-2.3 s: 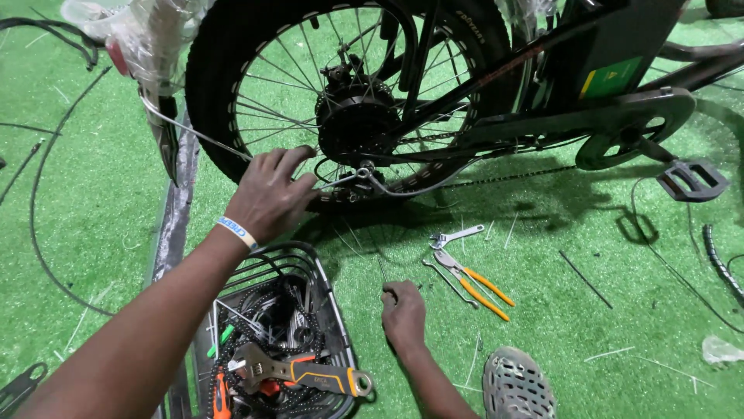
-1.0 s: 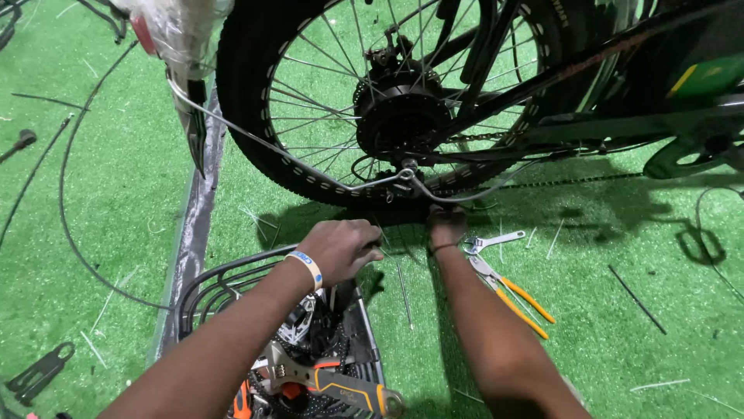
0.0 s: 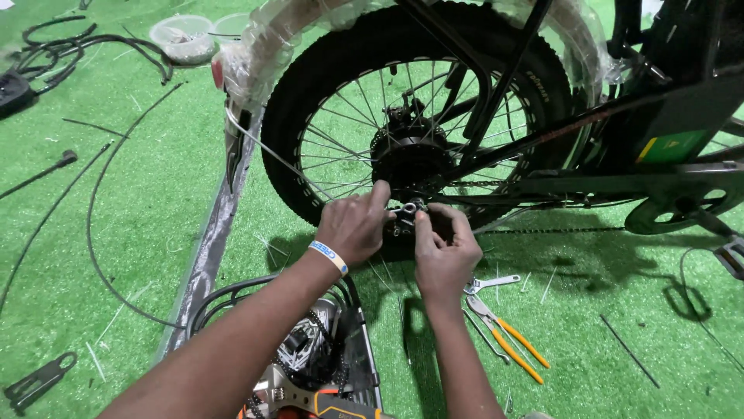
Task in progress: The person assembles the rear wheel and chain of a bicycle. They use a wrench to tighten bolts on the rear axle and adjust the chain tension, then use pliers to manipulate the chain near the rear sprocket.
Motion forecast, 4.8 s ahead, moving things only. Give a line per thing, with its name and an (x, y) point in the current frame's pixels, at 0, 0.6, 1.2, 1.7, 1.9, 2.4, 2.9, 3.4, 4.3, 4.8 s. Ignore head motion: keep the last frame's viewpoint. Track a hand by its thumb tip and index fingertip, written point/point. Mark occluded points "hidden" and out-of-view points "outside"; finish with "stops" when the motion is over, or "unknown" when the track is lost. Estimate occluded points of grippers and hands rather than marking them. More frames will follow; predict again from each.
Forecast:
silver double-ended ring wrench: (485, 334) (485, 334) (485, 334) (485, 334) (485, 334) (485, 334) (485, 334) (485, 334) (466, 294) (489, 295)
small metal bolt: (422, 207) (408, 196) hidden hidden hidden hidden hidden hidden hidden hidden
left hand: (388, 211)/(378, 199) (372, 198)/(377, 169) (369, 201)/(374, 181) (367, 203)/(378, 175) (367, 202)/(371, 186) (363, 205)/(378, 176) (371, 202)/(373, 195) (376, 196)/(378, 180) (367, 201)/(378, 165) (366, 202)/(377, 165)
right hand: (420, 215)/(428, 208) (405, 201)/(414, 201) (408, 198)/(415, 202) (404, 199)/(412, 209) (407, 199)/(411, 207) (402, 204)/(412, 203) (403, 196)/(412, 200) (502, 283)/(507, 284) (523, 296)/(509, 291) (571, 293)/(549, 290)

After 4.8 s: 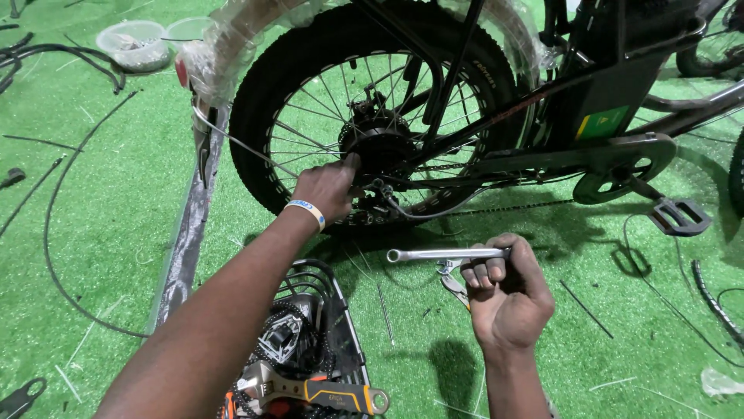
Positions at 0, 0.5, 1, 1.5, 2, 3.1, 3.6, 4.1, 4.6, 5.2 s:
silver double-ended ring wrench: (453, 254) (404, 253) (319, 313) (341, 295) (426, 227) (404, 178) (376, 163) (413, 168) (421, 180) (407, 179)
left hand: (340, 193)/(347, 157) (340, 193)/(351, 164) (341, 194)/(356, 173) (346, 197)/(358, 171) (344, 200)/(356, 170) (346, 201)/(364, 172) stops
right hand: (520, 246)/(502, 246) (447, 268)/(443, 260) (354, 319)/(329, 305) (354, 280)/(346, 294) (461, 216)/(446, 222) (411, 161)/(391, 185) (372, 161)/(369, 174) (422, 156)/(414, 165) (411, 175)/(401, 185) (393, 177)/(384, 192)

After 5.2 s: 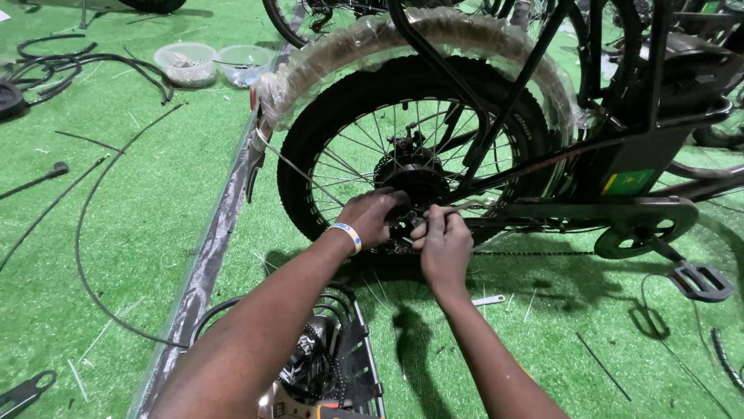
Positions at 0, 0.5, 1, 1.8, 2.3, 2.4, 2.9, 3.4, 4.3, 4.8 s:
silver double-ended ring wrench: (451, 209) (406, 203) (459, 211) (409, 193) (462, 222) (463, 220) (397, 205) (449, 194) (417, 186) (396, 199)
left hand: (383, 224)/(403, 197) (383, 230)/(395, 205) (383, 225)/(402, 199) (388, 228)/(398, 205) (384, 226)/(398, 198) (384, 226)/(397, 198) (384, 227)/(388, 218) (384, 223)/(389, 207) (386, 224)/(390, 206) (382, 227)/(386, 214)
right hand: (436, 206)/(424, 219) (406, 208)/(406, 212) (447, 208)/(433, 214) (406, 207)/(403, 210) (450, 219)/(439, 218) (450, 213)/(436, 219) (399, 212)/(400, 212) (432, 197)/(428, 219) (412, 207)/(405, 212) (402, 211)/(402, 214)

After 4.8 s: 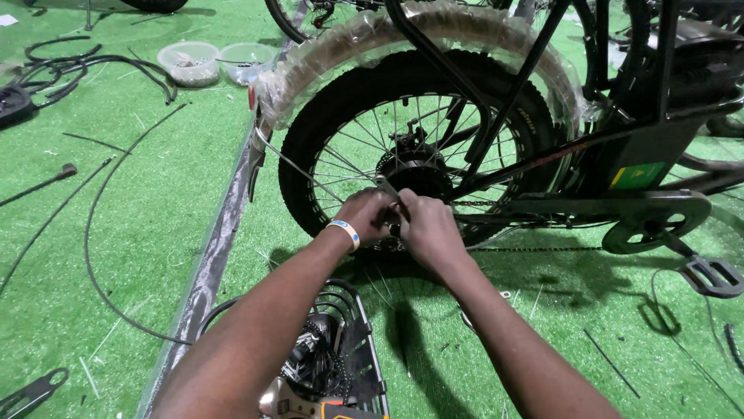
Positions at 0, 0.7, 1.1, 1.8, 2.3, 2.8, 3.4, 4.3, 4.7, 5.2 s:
silver double-ended ring wrench: (395, 198) (457, 222) (464, 209) (408, 204) (473, 205) (410, 201) (459, 223) (491, 249) (501, 249) (502, 242)
silver wire fender stay: (317, 182) (318, 181) (318, 179) (317, 183) (315, 183) (316, 185) (314, 183) (345, 190) stops
small metal bolt: hidden hidden hidden hidden hidden hidden hidden (448, 278) (457, 279) (461, 286)
left hand: (382, 226)/(386, 213) (383, 223)/(385, 215) (381, 221)/(389, 211) (383, 223)/(396, 203) (382, 218)/(391, 206) (378, 223)/(392, 203) (378, 223)/(386, 210) (442, 275)/(443, 274) (446, 283)/(449, 278) (453, 293)/(457, 281)
right hand: (401, 210)/(401, 214) (453, 218)/(443, 216) (459, 204)/(446, 208) (405, 208)/(406, 213) (453, 201)/(442, 213) (404, 204)/(405, 210) (444, 214)/(429, 237) (516, 240)/(490, 259) (524, 238)/(492, 265) (508, 239)/(480, 260)

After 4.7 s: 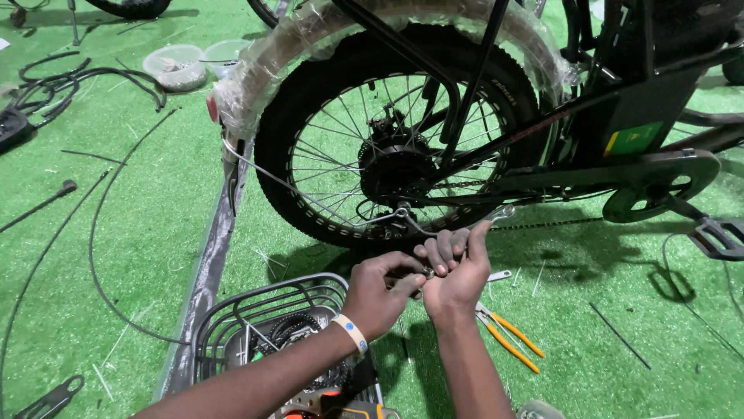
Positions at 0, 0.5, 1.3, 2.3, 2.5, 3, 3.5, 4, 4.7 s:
silver double-ended ring wrench: (472, 236) (473, 229) (430, 247) (432, 242) (427, 248) (406, 218) (393, 218) (390, 212) (385, 232)
silver wire fender stay: (298, 191) (298, 191) (298, 191) (292, 187) stops
small metal bolt: (428, 272) (432, 279) (400, 239) (408, 239) (403, 242) hidden hidden hidden hidden
left hand: (417, 278)/(421, 272) (423, 288)/(427, 275) (396, 242)/(390, 241) (369, 210)/(375, 194) (367, 213)/(375, 195) (362, 211)/(376, 197) (360, 217)/(367, 205) (354, 214)/(367, 204) (356, 210)/(374, 202)
right hand: (496, 221)/(463, 254) (479, 225)/(452, 249) (403, 249)/(404, 242) (404, 245)/(414, 240) (402, 248)/(411, 243) (386, 211)/(390, 213) (385, 209)/(384, 213) (386, 208)/(385, 220) (394, 209)/(389, 228)

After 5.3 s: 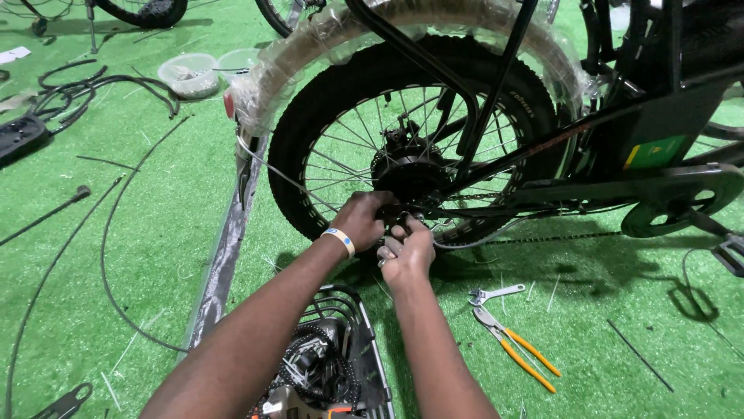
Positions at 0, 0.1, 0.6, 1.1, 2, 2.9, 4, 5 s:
silver double-ended ring wrench: (396, 247) (398, 248) (401, 247) (401, 252) (398, 251) (398, 249) (398, 253) (426, 296)
right hand: (416, 218)/(410, 225) (415, 215)/(409, 228) (411, 214)/(417, 230) (414, 217)/(409, 227) (415, 219)/(407, 225) (413, 218)/(407, 226) (413, 220)/(406, 229) (441, 270)/(396, 285)

